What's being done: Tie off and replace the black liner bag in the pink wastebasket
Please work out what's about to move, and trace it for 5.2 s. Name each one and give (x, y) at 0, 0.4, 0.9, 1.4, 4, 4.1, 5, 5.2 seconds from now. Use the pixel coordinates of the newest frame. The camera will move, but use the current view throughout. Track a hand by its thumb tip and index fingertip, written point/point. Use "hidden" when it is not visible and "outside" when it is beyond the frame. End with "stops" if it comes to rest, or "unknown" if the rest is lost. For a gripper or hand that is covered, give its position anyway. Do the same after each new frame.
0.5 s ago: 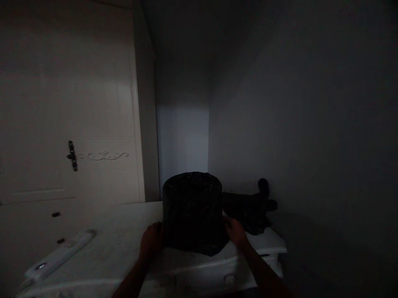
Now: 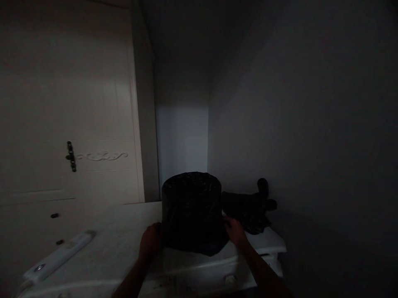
empty black liner bag: (192, 214) (192, 213) (192, 214) (192, 213) (167, 177) (169, 169) (122, 243) (126, 247)
black bag containing trash: (248, 210) (248, 210) (248, 210) (248, 210) (248, 210) (248, 210) (243, 192) (242, 162)
right hand: (226, 223)/(220, 219) (226, 224)/(221, 219) (227, 224)/(221, 219) (226, 224)/(221, 219) (160, 118)/(162, 126) (167, 112)/(168, 119) (253, 174)/(250, 173) (251, 142)/(251, 137)

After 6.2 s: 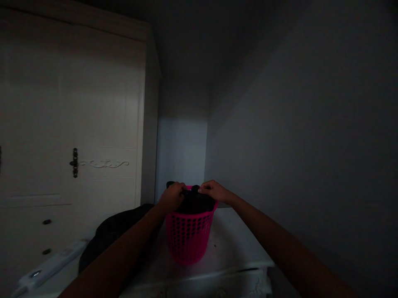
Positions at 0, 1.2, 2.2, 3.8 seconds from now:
left hand: (181, 195)/(186, 192) (173, 183)/(168, 181) unknown
right hand: (198, 190)/(202, 195) (215, 182)/(215, 198) (212, 205)/(210, 194) (211, 196)/(208, 192)

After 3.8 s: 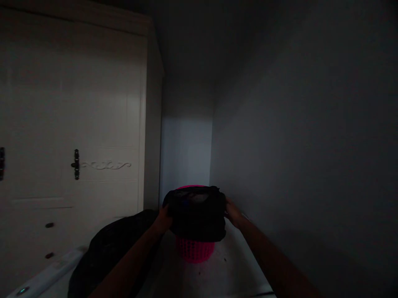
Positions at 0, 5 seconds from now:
black bag containing trash: (196, 214) (207, 235)
right hand: (219, 201)/(215, 196) (238, 247)/(235, 249)

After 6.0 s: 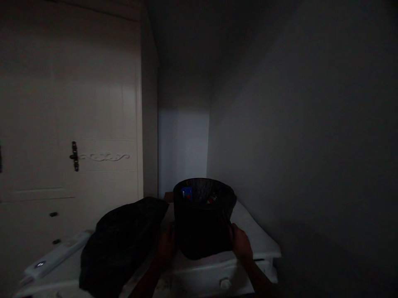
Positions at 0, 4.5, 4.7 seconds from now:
black bag containing trash: (203, 219) (208, 211) (207, 206)
left hand: (177, 226)/(176, 221) (184, 248)/(176, 240) (191, 243)/(178, 230)
right hand: (230, 227)/(228, 229) (243, 209)/(243, 199) (240, 201)/(243, 191)

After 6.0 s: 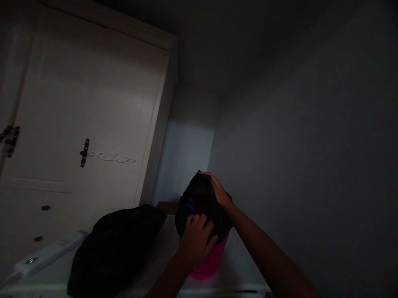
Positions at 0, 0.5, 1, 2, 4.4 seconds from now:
black bag containing trash: (203, 209) (211, 195) (215, 200) (209, 202) (209, 205)
left hand: (216, 235)/(213, 225) (178, 207)/(169, 200) (188, 195)/(179, 185) (194, 184)/(194, 185) (204, 183)/(202, 184)
right hand: (209, 176)/(200, 173) (244, 160)/(237, 157) (203, 205)/(200, 185) (225, 190)/(228, 188) (209, 185)/(207, 193)

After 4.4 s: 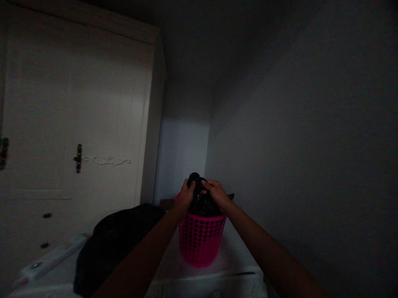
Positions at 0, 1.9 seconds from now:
left hand: (197, 178)/(196, 180) (173, 189)/(169, 185)
right hand: (201, 180)/(201, 188) (211, 203)/(212, 192)

